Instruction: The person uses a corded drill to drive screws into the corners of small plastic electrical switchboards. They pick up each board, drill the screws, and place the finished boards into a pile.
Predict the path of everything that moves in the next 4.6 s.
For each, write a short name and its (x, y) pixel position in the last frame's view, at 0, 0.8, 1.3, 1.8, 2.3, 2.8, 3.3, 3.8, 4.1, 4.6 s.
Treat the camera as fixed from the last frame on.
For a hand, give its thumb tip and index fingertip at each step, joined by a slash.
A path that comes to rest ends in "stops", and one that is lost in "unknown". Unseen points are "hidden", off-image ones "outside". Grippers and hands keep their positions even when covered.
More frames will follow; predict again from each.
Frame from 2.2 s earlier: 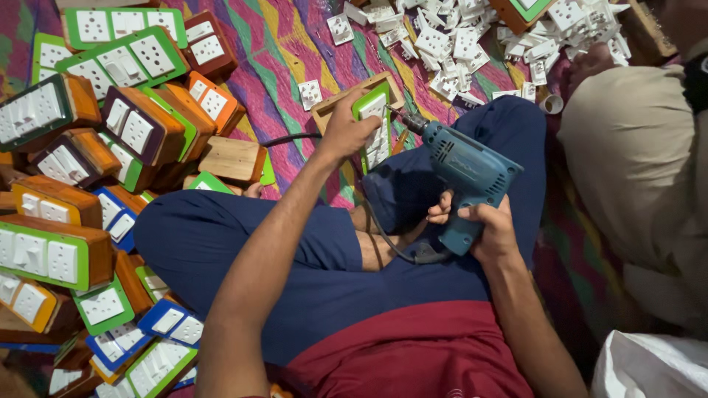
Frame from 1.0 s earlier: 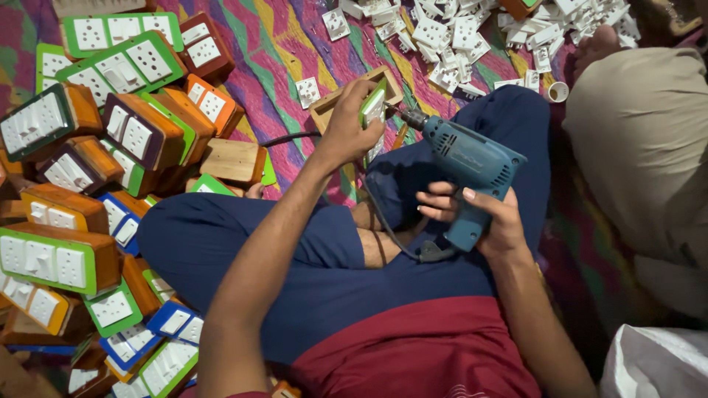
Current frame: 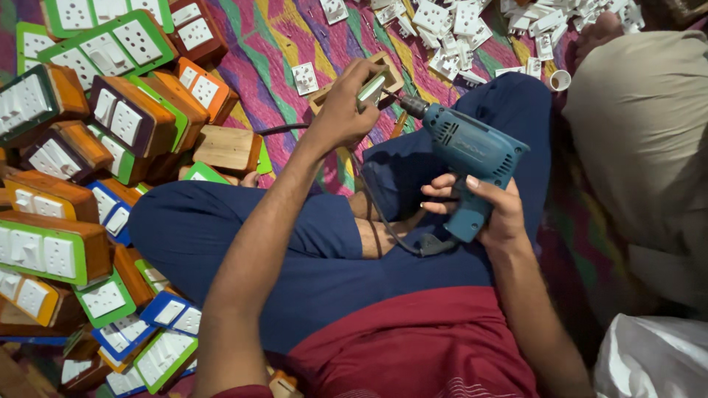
green switchboard plate with white sockets: (370, 97) (370, 98) (369, 95) (383, 87) (384, 87) (384, 85) (385, 86) (356, 99) (363, 104) (363, 105)
left hand: (367, 104)/(381, 71) (371, 105)/(385, 79) (375, 100)/(376, 65) (379, 93)/(374, 70) (388, 92)/(380, 76) (391, 91)/(378, 82) (387, 94)/(376, 86) (366, 99)/(361, 81) (371, 98)/(366, 96) (375, 94)/(373, 89)
right hand: (470, 180)/(453, 155) (462, 185)/(447, 161) (470, 192)/(451, 159) (469, 195)/(451, 159) (470, 190)/(456, 166) (469, 184)/(452, 161) (458, 189)/(446, 174) (465, 196)/(445, 160) (461, 194)/(440, 160) (457, 190)/(440, 158)

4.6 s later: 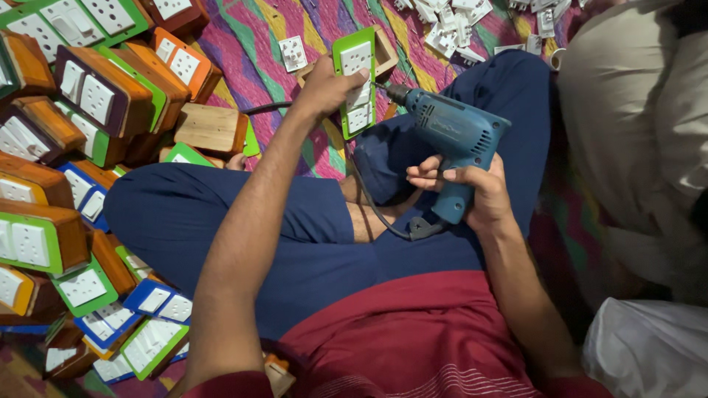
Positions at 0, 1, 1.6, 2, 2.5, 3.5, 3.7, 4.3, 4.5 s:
green switchboard plate with white sockets: (355, 84) (359, 84) (359, 90) (362, 98) stops
left hand: (368, 72)/(366, 66) (373, 70)/(371, 71) (375, 72)/(371, 65) (365, 111)/(356, 86) (366, 117)/(352, 84) (370, 116)/(353, 81) (369, 113)/(354, 81) (362, 116)/(343, 94) (363, 116)/(345, 90)
right hand: (452, 174)/(435, 141) (452, 167)/(439, 145) (458, 167)/(440, 148) (450, 167)/(434, 150) (466, 177)/(440, 150) (461, 180)/(436, 151) (460, 177)/(437, 148) (450, 163)/(430, 148) (446, 165)/(430, 151)

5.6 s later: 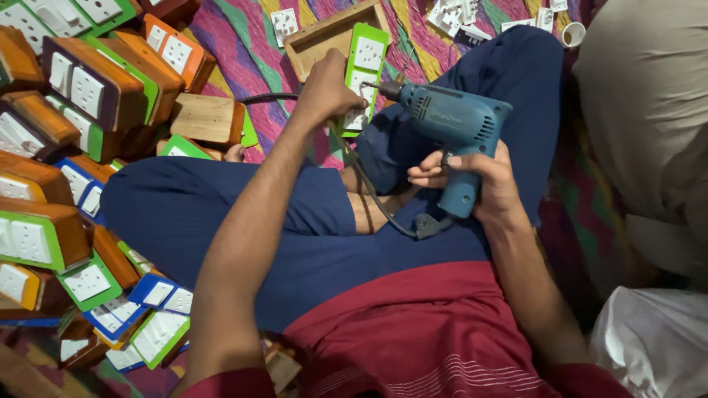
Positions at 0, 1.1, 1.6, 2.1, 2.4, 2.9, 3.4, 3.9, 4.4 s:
left hand: (364, 101)/(341, 69) (368, 98)/(349, 66) (367, 97)/(350, 63) (368, 98)/(350, 63) (371, 97)/(349, 59) (363, 92)/(352, 80) (367, 99)/(361, 80) (356, 95)/(354, 86) (345, 110)/(357, 76)
right hand: (458, 160)/(436, 133) (464, 158)/(441, 135) (449, 149)/(440, 143) (450, 148)/(436, 133) (454, 149)/(438, 130) (464, 169)/(444, 137) (461, 163)/(440, 135) (451, 157)/(438, 138) (456, 161)/(436, 132)

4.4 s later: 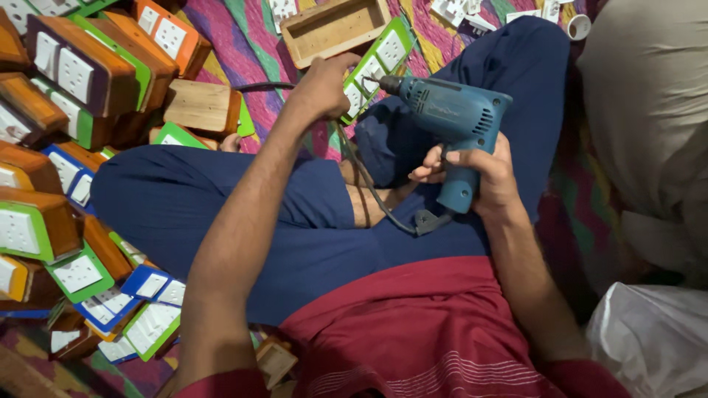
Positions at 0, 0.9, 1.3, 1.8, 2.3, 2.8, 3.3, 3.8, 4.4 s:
teal corded drill: (456, 111) (451, 115) (451, 113) (454, 113) (453, 117) (449, 119) stops
left hand: (344, 101)/(357, 66) (350, 87)/(352, 66) (350, 87)/(354, 67) (354, 86)/(356, 51) (350, 89)/(351, 57) (352, 92)/(353, 65) (353, 96)/(348, 63) (367, 87)/(357, 65) (359, 90)/(361, 71)
right hand: (457, 155)/(437, 125) (455, 162)/(434, 129) (455, 161)/(434, 129) (456, 162)/(435, 129) (448, 157)/(434, 136) (444, 155)/(431, 134) (433, 154)/(420, 135) (447, 165)/(435, 138) (444, 163)/(428, 138)

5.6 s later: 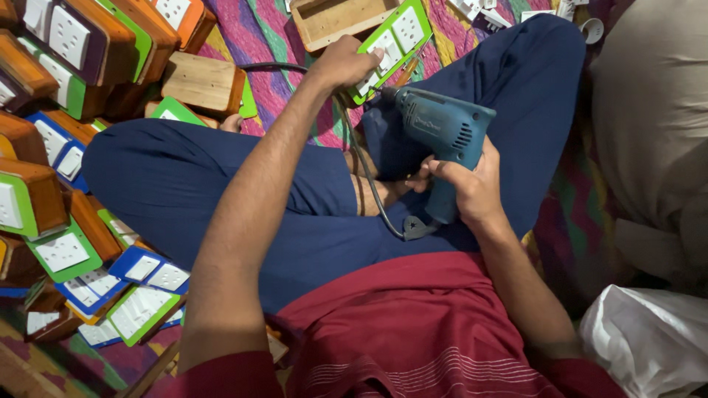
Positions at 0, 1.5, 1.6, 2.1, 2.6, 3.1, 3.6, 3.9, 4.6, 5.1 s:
teal corded drill: (446, 124) (440, 118) (438, 117) (443, 116) (445, 114) (444, 115) (521, 91) (513, 102) (507, 103) (488, 101)
green switchboard plate with white sockets: (387, 51) (429, 3) outside outside (394, 1) (382, 35) (368, 31) (363, 37) (365, 44) (356, 51)
left hand: (381, 55)/(373, 63) (420, 45)/(424, 24) (423, 38)/(443, 3) (410, 26)/outside (418, 14)/outside (400, 40)/outside (387, 28)/outside (384, 32)/outside (383, 43)/(388, 3) (375, 47)/(366, 6)
right hand: (437, 163)/(435, 133) (442, 151)/(444, 124) (441, 150)/(445, 124) (451, 146)/(449, 118) (449, 144)/(450, 118) (450, 147)/(448, 120) (514, 152)/(503, 100) (504, 164)/(492, 110) (498, 160)/(487, 108) (503, 133)/(473, 108)

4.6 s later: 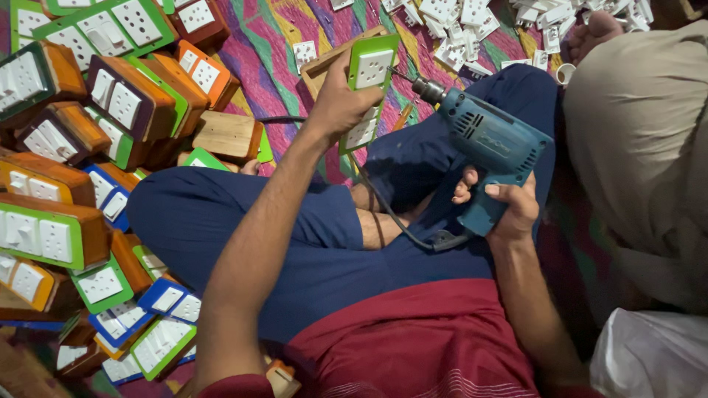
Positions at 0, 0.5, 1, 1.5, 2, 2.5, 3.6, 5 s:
teal corded drill: (494, 139) (476, 139) (479, 140) (480, 143) (483, 144) (476, 135) (464, 118) (464, 118)
green switchboard plate with white sockets: (366, 96) (359, 102) (363, 106) (364, 110) (362, 105) (362, 101) (414, 178) (431, 196)
left hand: (382, 94)/(385, 62) (375, 98)/(367, 65) (379, 102)/(361, 55) (381, 99)/(378, 72) (378, 98)/(375, 68) (376, 88)/(374, 61) (411, 86)/(453, 145) (445, 104)/(462, 172)
right hand: (493, 191)/(479, 145) (493, 166)/(466, 145) (487, 169)/(470, 148) (478, 173)/(471, 151) (480, 174)/(467, 152) (478, 164)/(467, 144) (440, 167)/(461, 130) (430, 211)/(467, 133)

